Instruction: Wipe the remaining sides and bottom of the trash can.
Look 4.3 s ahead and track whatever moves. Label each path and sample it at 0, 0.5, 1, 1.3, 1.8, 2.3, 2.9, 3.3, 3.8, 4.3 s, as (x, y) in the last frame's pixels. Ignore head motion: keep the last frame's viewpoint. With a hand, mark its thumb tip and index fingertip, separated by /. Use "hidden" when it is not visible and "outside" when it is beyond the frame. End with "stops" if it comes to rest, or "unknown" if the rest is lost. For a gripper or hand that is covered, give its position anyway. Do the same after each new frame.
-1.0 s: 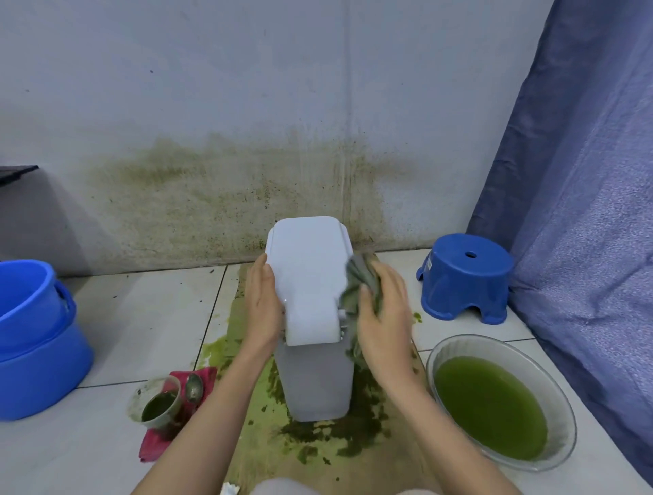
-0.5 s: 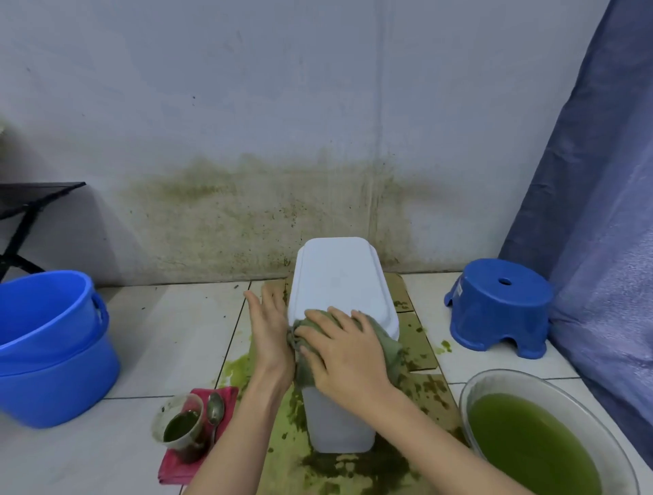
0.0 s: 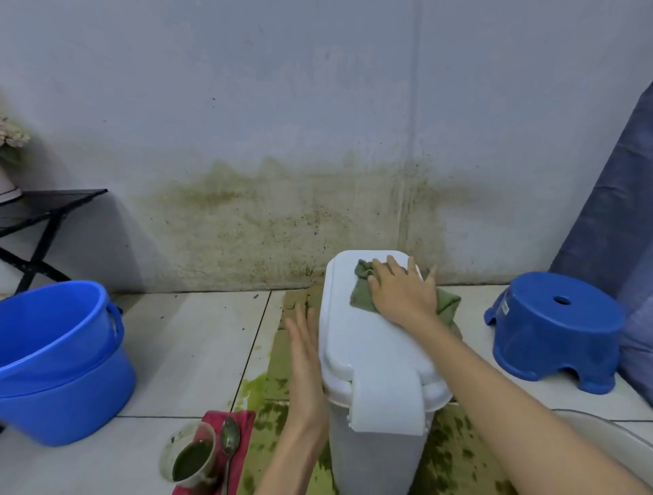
green cleaning cloth: (403, 296) (369, 276) (391, 324) (390, 381) (420, 379) (550, 385) (538, 306) (573, 363) (608, 416) outside
left hand: (273, 324)/(287, 316) (312, 309)/(314, 287) (319, 307)/(319, 299) (343, 323)/(328, 315) (410, 376)/(359, 327) (536, 331)/(497, 324) (499, 288)/(516, 273) (526, 387)/(469, 303) outside/(633, 356) (565, 487)/(555, 441)
right hand: (370, 274)/(373, 258) (328, 261)/(334, 260) (366, 298)/(372, 280) (365, 342)/(368, 314) (446, 334)/(417, 340) (638, 307)/(577, 308) (618, 344)/(602, 358) (637, 337)/(646, 328) outside/(604, 389) outside

